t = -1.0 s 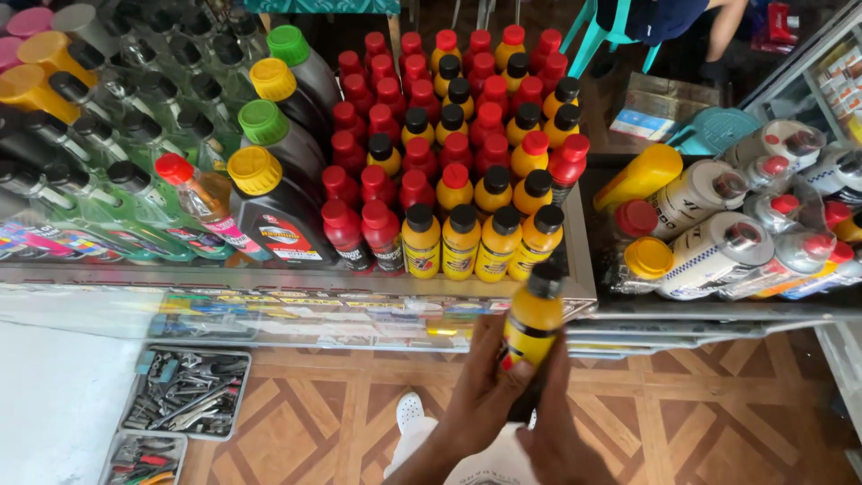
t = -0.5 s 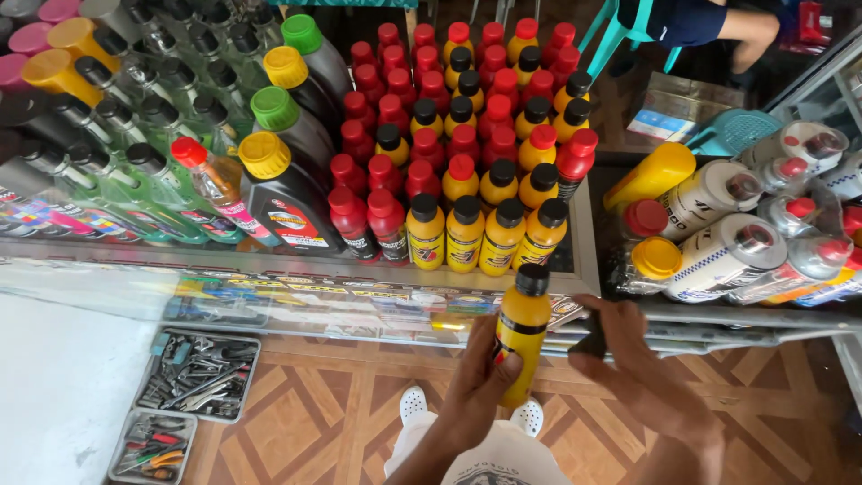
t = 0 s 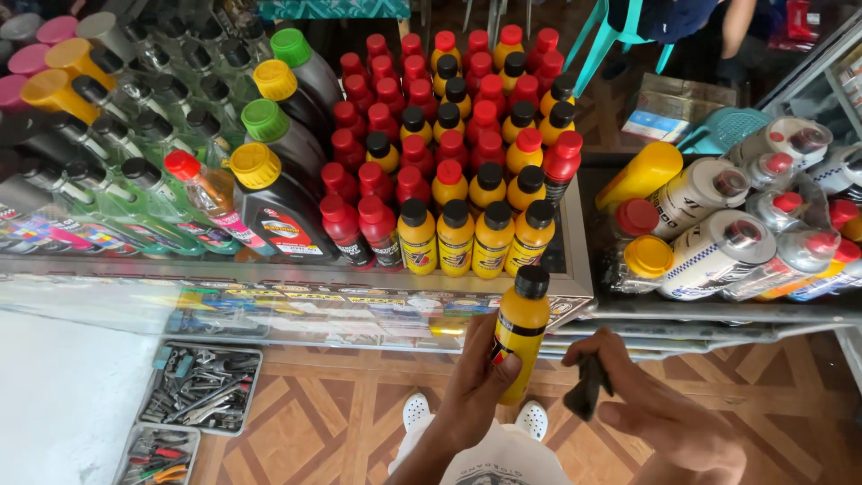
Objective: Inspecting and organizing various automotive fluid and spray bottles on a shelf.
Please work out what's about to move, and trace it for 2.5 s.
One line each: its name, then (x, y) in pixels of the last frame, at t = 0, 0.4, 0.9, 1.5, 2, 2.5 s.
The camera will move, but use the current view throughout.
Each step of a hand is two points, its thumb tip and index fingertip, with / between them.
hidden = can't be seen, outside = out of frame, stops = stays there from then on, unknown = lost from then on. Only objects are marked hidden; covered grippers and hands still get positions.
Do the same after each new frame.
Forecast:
yellow bottle with black cap: (520, 333) (528, 319) (529, 307) (498, 304) (503, 319) (511, 324)
dark wiping cloth: (587, 387) (545, 333) (538, 319) (506, 396) (511, 410) (516, 417)
left hand: (519, 356)/(520, 314) (519, 341)/(535, 313) (514, 334)/(528, 307) (500, 326)/(492, 290) (511, 341)/(512, 307) (519, 344)/(517, 316)
right hand: (597, 410)/(568, 359) (520, 366)/(548, 288) (510, 381)/(541, 292) (495, 434)/(516, 346) (500, 440)/(523, 351) (507, 455)/(526, 354)

